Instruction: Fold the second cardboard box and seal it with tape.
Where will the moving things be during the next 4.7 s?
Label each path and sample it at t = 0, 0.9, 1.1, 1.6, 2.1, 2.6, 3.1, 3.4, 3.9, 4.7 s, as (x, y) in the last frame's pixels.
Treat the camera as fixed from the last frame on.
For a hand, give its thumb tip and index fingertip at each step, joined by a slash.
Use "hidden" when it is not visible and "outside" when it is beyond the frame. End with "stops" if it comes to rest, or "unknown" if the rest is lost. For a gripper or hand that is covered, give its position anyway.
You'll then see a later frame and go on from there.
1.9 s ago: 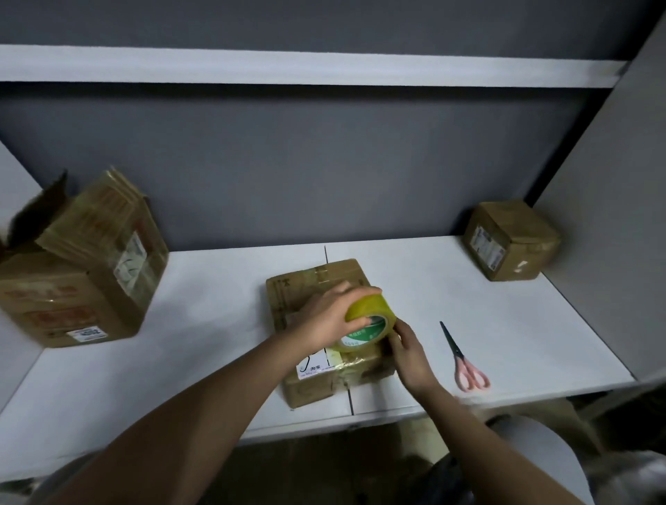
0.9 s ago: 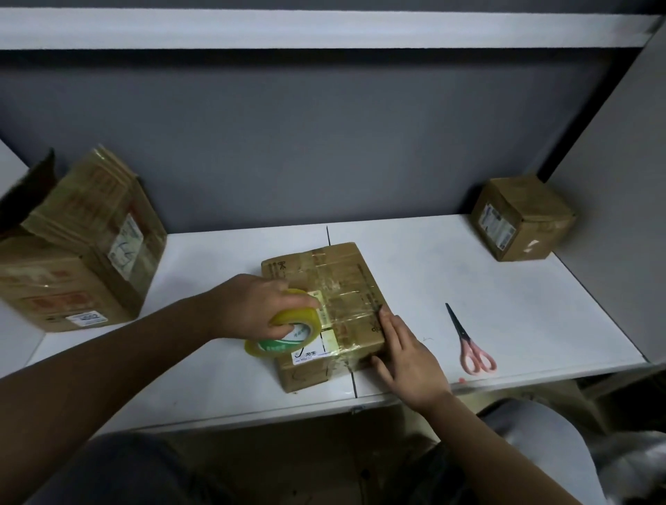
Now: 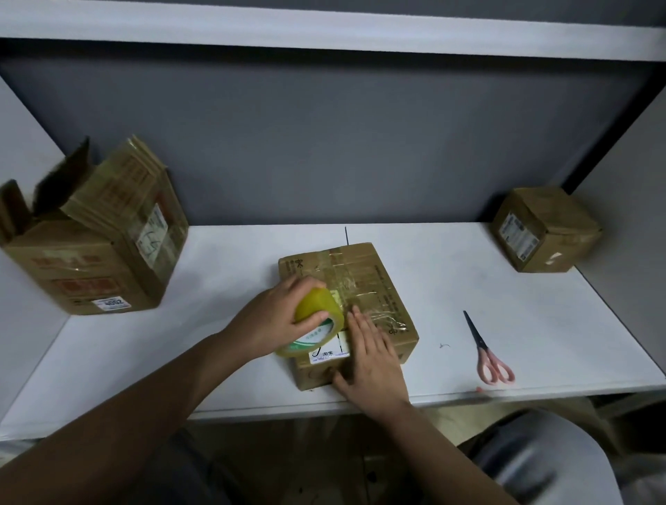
closed cardboard box with yellow-white label: (347, 310) (337, 317) (340, 312) (350, 290) stops
yellow tape roll: (311, 323) (246, 384) (267, 389) (322, 372) (318, 376) (321, 372) (322, 368) (322, 368) (322, 368) (317, 374)
pink-handled scissors: (486, 352) (486, 352) (486, 352) (486, 352) (486, 352) (486, 352) (486, 352) (486, 352) (484, 354) (393, 382)
left hand: (327, 309)/(325, 280) (271, 376)/(277, 351) (293, 374)/(297, 349) (344, 357)/(342, 332) (329, 355)/(313, 350) (323, 349)/(313, 342) (389, 306)/(378, 291) (464, 329)/(455, 306) (448, 340)/(448, 316) (325, 387)/(311, 346)
right hand: (331, 368)/(349, 311) (345, 368)/(344, 315) (363, 357)/(353, 309) (337, 325)/(348, 289) (342, 322)/(346, 288) (339, 324)/(345, 286) (469, 320)/(463, 308) (499, 352)/(505, 341) (487, 355)/(491, 358) (375, 388)/(381, 385)

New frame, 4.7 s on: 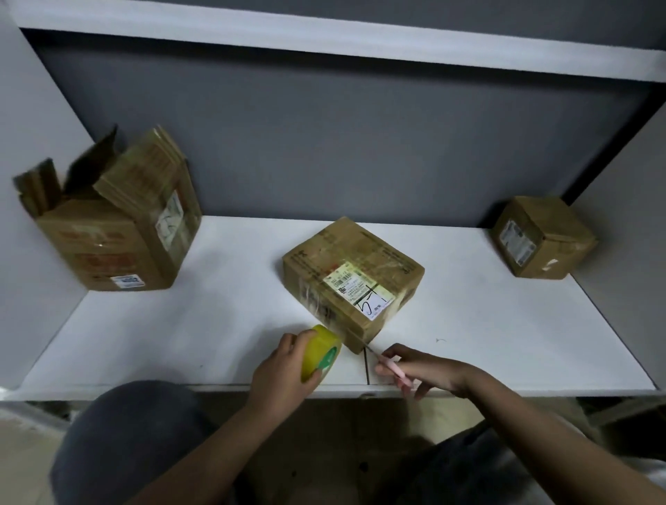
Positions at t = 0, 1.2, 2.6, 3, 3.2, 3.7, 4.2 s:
closed cardboard box with yellow-white label: (352, 282) (352, 282) (352, 282) (351, 277) (351, 273) (344, 297) (342, 304)
yellow tape roll: (317, 355) (304, 352) (453, 336) stops
pink-handled scissors: (388, 362) (389, 366) (498, 332) (502, 344) stops
left hand: (324, 366)/(313, 328) (312, 361)/(298, 324) (429, 343)/(441, 329) (333, 302)/(333, 264) (332, 301)/(334, 264) (316, 294)/(317, 273) (329, 299)/(315, 274)
right hand: (371, 366)/(377, 366) (391, 378)/(383, 370) (490, 337)/(490, 322) (337, 303)/(350, 272) (334, 310)/(352, 282) (320, 328)/(324, 302) (377, 284)/(396, 291)

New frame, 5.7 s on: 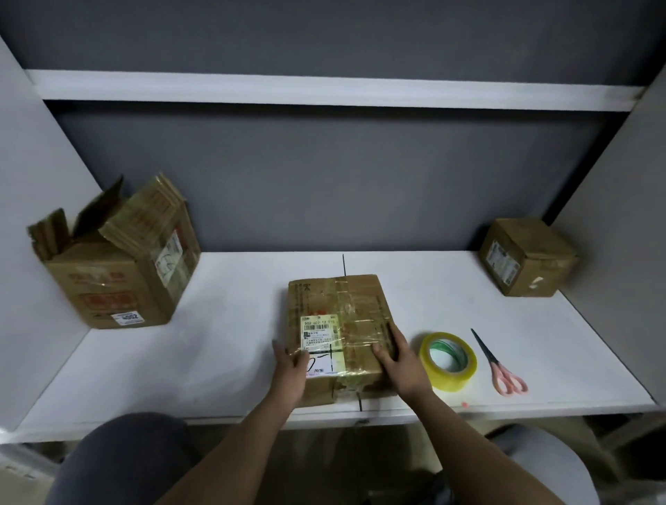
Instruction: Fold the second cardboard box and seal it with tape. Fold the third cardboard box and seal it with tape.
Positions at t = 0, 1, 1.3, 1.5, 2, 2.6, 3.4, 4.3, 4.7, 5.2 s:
closed cardboard box with yellow-white label: (340, 338) (462, 255) (462, 263) (461, 265) (470, 260) stops
large open cardboard box with red print: (123, 262) (123, 262) (123, 262) (123, 262) (123, 262) (123, 262) (123, 262) (134, 265) (188, 283) (251, 308)
left hand: (305, 348)/(280, 333) (441, 247)/(438, 245) (447, 260)/(443, 256) (453, 272)/(432, 258) (455, 273)/(466, 253) (448, 243)/(445, 231) (143, 230)/(133, 204) (63, 237)/(65, 227) (95, 225)/(111, 214) (221, 295)/(231, 268)
right hand: (373, 343)/(390, 319) (502, 255)/(511, 254) (502, 256)/(514, 257) (492, 269)/(503, 261) (484, 279)/(494, 251) (507, 264)/(504, 245) (252, 215)/(246, 181) (146, 229)/(134, 218) (228, 238)/(211, 230) (313, 246)/(295, 244)

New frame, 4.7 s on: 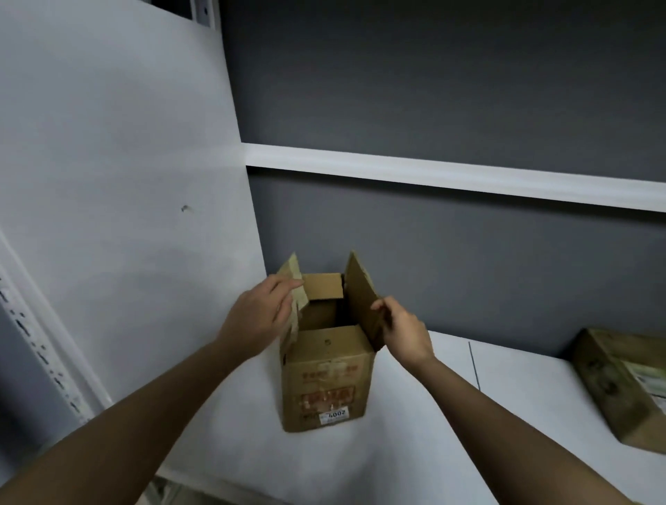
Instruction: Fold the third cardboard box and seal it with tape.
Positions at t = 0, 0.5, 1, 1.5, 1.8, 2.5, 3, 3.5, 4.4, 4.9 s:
large open cardboard box with red print: (328, 352) (398, 403) (440, 423) (463, 423) (468, 428) (457, 419) (452, 418) (449, 412) stops
left hand: (291, 293)/(300, 282) (386, 389)/(396, 358) (405, 467)/(429, 443) (486, 426)/(481, 413) (514, 414)/(508, 407) (490, 416)/(496, 410) (490, 413)/(499, 407) outside outside outside
right hand: (389, 320)/(373, 308) (492, 355)/(471, 348) (514, 401)/(500, 398) (569, 446)/(559, 434) (561, 437)/(563, 429) (534, 434)/(535, 436) (531, 432)/(529, 419) outside outside outside

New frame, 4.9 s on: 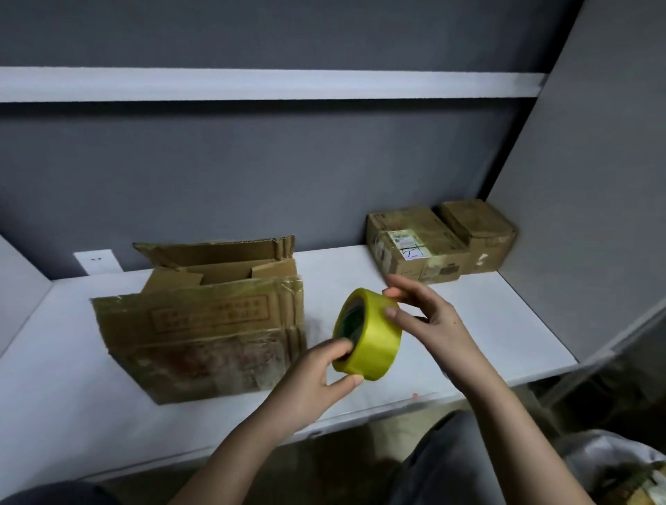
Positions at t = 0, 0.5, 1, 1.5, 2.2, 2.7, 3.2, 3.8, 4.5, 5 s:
yellow tape roll: (367, 334) (337, 348) (266, 379) (218, 403) (215, 420) (247, 410) (254, 408) (256, 399) (259, 385) (258, 383)
left hand: (367, 372)/(361, 365) (346, 383)/(336, 368) (283, 371)/(279, 360) (223, 362)/(239, 364) (223, 356)/(236, 368) (247, 346)/(265, 368) (253, 349)/(271, 372) (258, 342)/(272, 365) (258, 330)/(273, 351) (257, 327)/(270, 347)
right hand: (385, 310)/(385, 277) (352, 297)/(350, 301) (285, 310)/(287, 319) (240, 265)/(254, 271) (201, 234)/(211, 238) (236, 243)/(233, 246) (240, 253)/(239, 256) (229, 289)/(234, 283) (229, 325)/(233, 317) (237, 317)/(234, 311)

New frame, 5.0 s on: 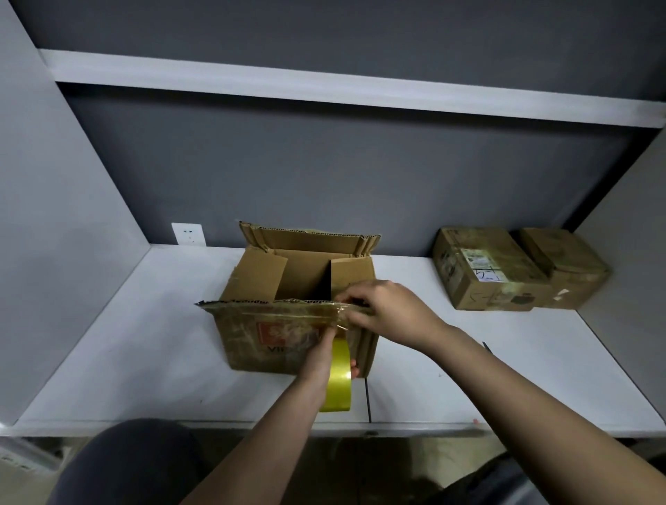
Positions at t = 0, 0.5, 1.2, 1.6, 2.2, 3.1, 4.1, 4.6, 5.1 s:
yellow tape roll: (336, 374) (327, 374) (331, 386) (329, 381) (332, 373) (339, 375) (333, 384) (327, 387) (326, 387)
pink-handled scissors: (487, 348) (487, 348) (487, 348) (487, 348) (487, 348) (545, 383) (413, 401) (370, 394) (348, 385)
left hand: (340, 320)/(348, 342) (343, 356)/(317, 351) (343, 356)/(325, 341) (337, 359)/(320, 337) (341, 358)/(323, 336) (342, 357)/(326, 340) (339, 361)/(321, 343) (334, 364)/(316, 345) (334, 365)/(313, 350)
right hand: (336, 308)/(331, 302) (337, 297)/(341, 278) (333, 317)/(337, 262) (338, 311)/(336, 265) (449, 314)/(452, 291) (520, 393)/(525, 385) (414, 377)/(407, 370) (396, 367)/(389, 362) (377, 367)/(371, 357)

